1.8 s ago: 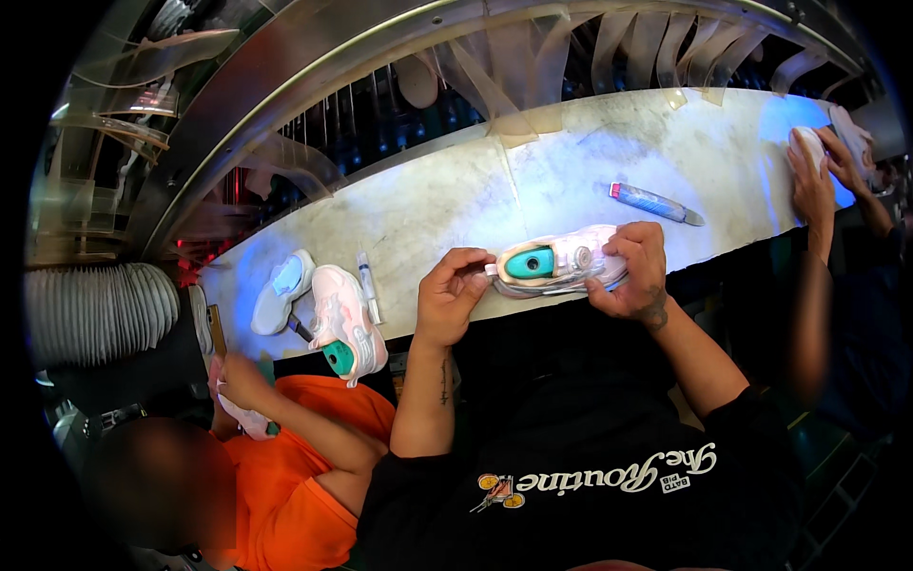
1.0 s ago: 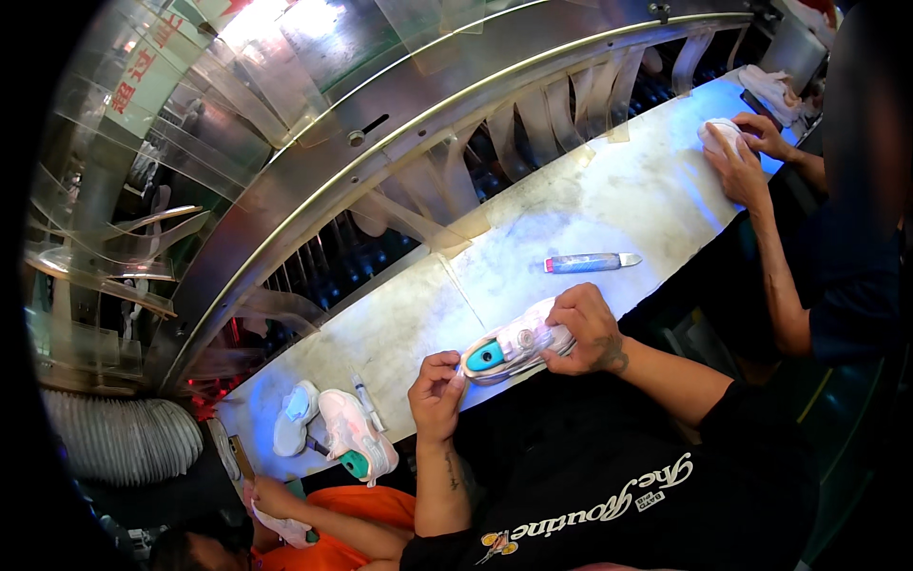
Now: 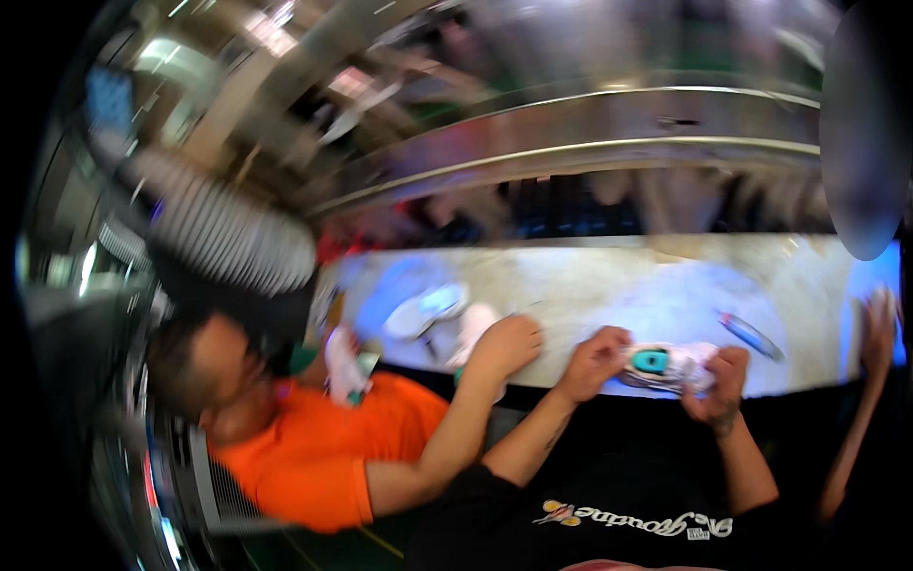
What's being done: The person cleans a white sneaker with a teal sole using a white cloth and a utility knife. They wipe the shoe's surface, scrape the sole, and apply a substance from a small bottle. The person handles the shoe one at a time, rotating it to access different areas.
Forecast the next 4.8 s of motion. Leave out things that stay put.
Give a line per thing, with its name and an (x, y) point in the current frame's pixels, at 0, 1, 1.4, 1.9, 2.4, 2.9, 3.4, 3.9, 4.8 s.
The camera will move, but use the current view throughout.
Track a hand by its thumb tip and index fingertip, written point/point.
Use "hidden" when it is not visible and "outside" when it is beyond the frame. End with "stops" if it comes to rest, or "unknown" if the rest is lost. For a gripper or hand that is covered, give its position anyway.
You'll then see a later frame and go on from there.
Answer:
white and pink sneaker with teal last: (668, 367) (663, 369) (651, 342) (663, 349) (664, 344) (664, 352) (660, 339) (613, 308) (634, 346)
left hand: (626, 362)/(617, 362) (616, 348)/(613, 358) (638, 384)/(616, 314) (653, 384)/(629, 309) (661, 367)/(634, 304) (646, 351)/(636, 312) (646, 336)/(631, 311) (596, 307)/(575, 300) (624, 364)/(616, 321)
right hand: (691, 384)/(711, 365) (667, 398)/(700, 344) (664, 373)/(694, 340) (678, 380)/(689, 337) (673, 379)/(692, 324) (672, 393)/(697, 326) (689, 374)/(707, 325) (737, 346)/(751, 326) (672, 404)/(704, 356)

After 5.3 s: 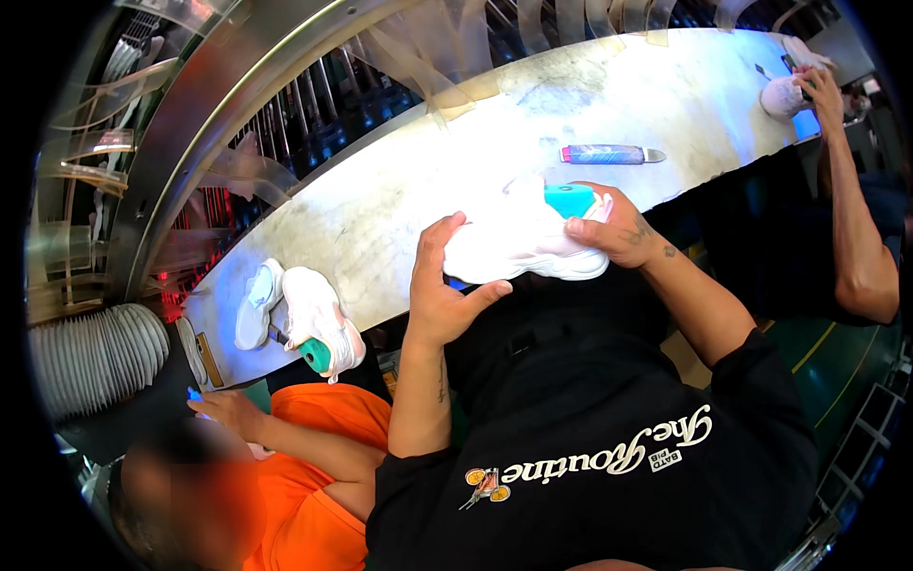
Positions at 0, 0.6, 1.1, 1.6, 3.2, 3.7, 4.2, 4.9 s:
white and pink sneaker with teal last: (525, 238) (500, 229) (493, 225) (492, 203) hidden hidden hidden hidden
white shoe sole: hidden hidden hidden hidden hidden hidden (453, 204) (498, 232)
left hand: (510, 288)/(461, 220) (487, 279)/(430, 226) (439, 266)/(422, 211) (431, 243)/(417, 201) (602, 36)/(606, 5) (600, 18)/outside (491, 255)/(422, 202) (421, 245)/(413, 221)
right hand: (564, 224)/(542, 202) (540, 267)/(532, 181) (528, 258)/(536, 184) (532, 230)/(548, 166) unknown

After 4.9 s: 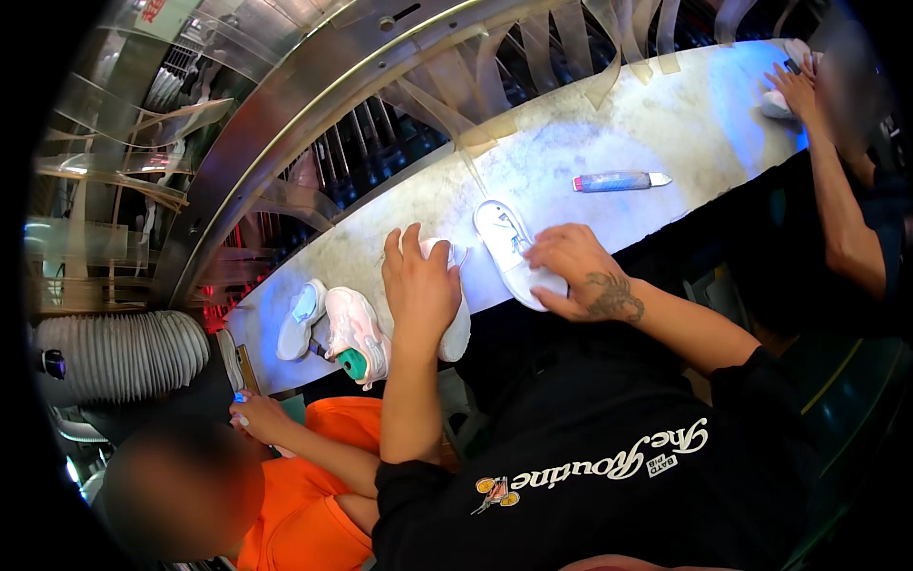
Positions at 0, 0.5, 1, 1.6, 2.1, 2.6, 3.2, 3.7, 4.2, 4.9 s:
white and pink sneaker upper on teal last: (449, 307) (449, 307) (455, 295) (462, 280) (466, 284) (461, 309) (460, 316) stops
left hand: (452, 270)/(444, 248) (457, 271)/(449, 262) (454, 258)/(448, 250) (467, 262)/(460, 236) (474, 258)/(472, 242) (480, 250)/(478, 236) (488, 249)/(488, 238) (487, 252)/(489, 243) (484, 253)/(487, 246) (496, 256)/(495, 249)
right hand: (541, 293)/(535, 267) (499, 214)/(505, 200) (528, 256)/(513, 244) (529, 264)/(519, 240) (530, 258)/(521, 234) (524, 249)/(516, 233) (510, 246)/(510, 236) (504, 253)/(506, 244) (504, 257)/(505, 247) (508, 256)/(510, 252)

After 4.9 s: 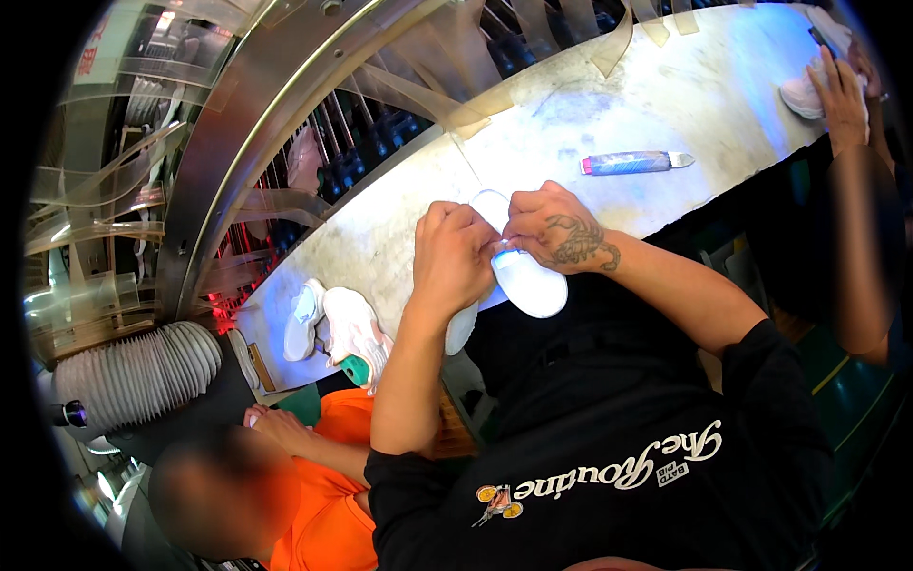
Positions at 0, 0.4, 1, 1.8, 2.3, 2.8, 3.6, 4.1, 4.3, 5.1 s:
white and pink sneaker upper on teal last: (461, 323) (459, 280) (458, 272) (460, 282) (461, 283) (461, 285) (452, 271) (458, 279) (485, 274) (536, 306)
white shoe sole: (519, 258) (516, 255) (513, 253) (510, 278) (512, 281) (512, 277) (510, 268) (517, 300) (523, 322) (570, 353)
left hand: (497, 248)/(495, 240) (485, 264)/(474, 252) (473, 262)/(472, 248) (482, 269)/(479, 259) (483, 267)/(479, 258) (484, 267)/(481, 258) (470, 300)/(445, 277) (459, 338)/(436, 310) (478, 333)/(468, 290) (563, 378)/(536, 362)
right hand: (510, 247)/(513, 242) (523, 249)/(513, 240) (515, 238)/(510, 235) (506, 261)/(501, 250) (504, 256)/(505, 252) (508, 257)/(504, 251) (529, 266)/(514, 234) (543, 344)/(522, 330) (540, 357)/(517, 346) (576, 364)/(576, 351)

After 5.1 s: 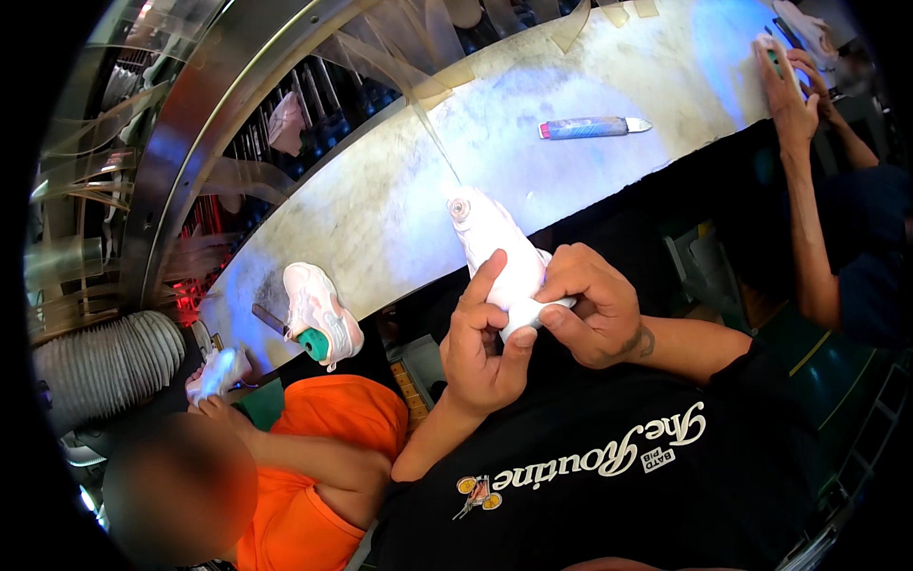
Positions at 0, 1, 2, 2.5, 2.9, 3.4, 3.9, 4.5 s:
white and pink sneaker upper on teal last: (498, 254) (498, 256) (499, 247) (508, 245) (512, 241) (513, 237) (518, 227) (523, 227)
white shoe sole: (536, 303) (535, 307) (520, 307) (536, 292) (536, 285) (546, 278) (544, 270) (534, 270)
left hand: (530, 330)/(501, 316) (521, 324)/(490, 319) (542, 312)/(496, 303) (546, 295)/(494, 289) (545, 296)/(502, 289) (544, 288)/(507, 283) (553, 274)/(517, 271) (546, 275)/(512, 273)
right hand: (543, 312)/(542, 298) (531, 314)/(542, 302) (532, 302)/(512, 260) (546, 302)/(522, 253) unknown

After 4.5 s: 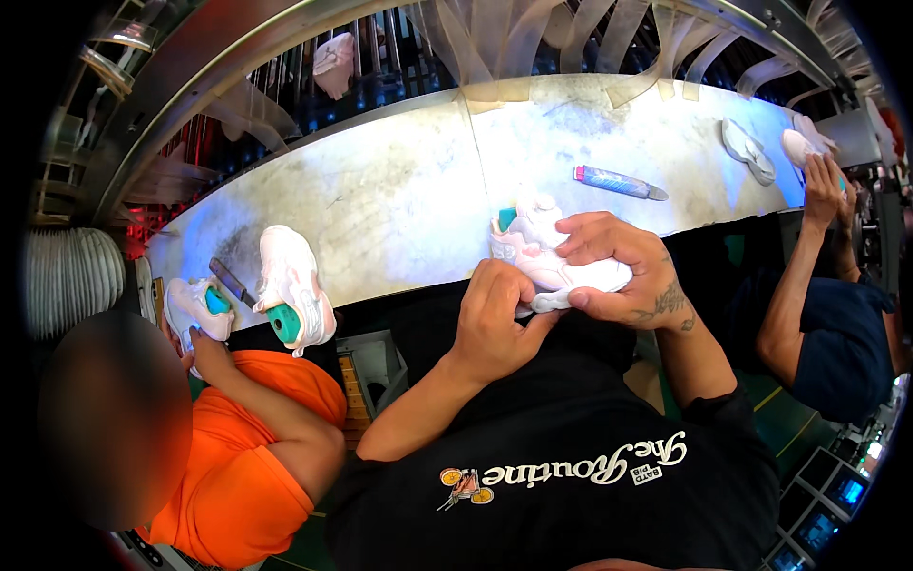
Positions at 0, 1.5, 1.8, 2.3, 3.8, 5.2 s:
white and pink sneaker upper on teal last: (551, 257) (570, 255) (574, 256) (569, 245) (507, 283) (461, 270)
white shoe sole: (551, 300) (569, 297) (576, 298) (568, 287) (516, 337) (457, 321)
left hand: (552, 307)/(528, 298) (566, 289)/(545, 280) (579, 291)/(558, 279) (569, 286)/(553, 276) (521, 364)/(503, 314) (464, 340)/(439, 285)
right hand: (572, 302)/(575, 265) (593, 305)/(598, 227) (596, 301)/(609, 231) (587, 295)/(604, 229) (519, 356)/(526, 318) (466, 331)/(479, 291)

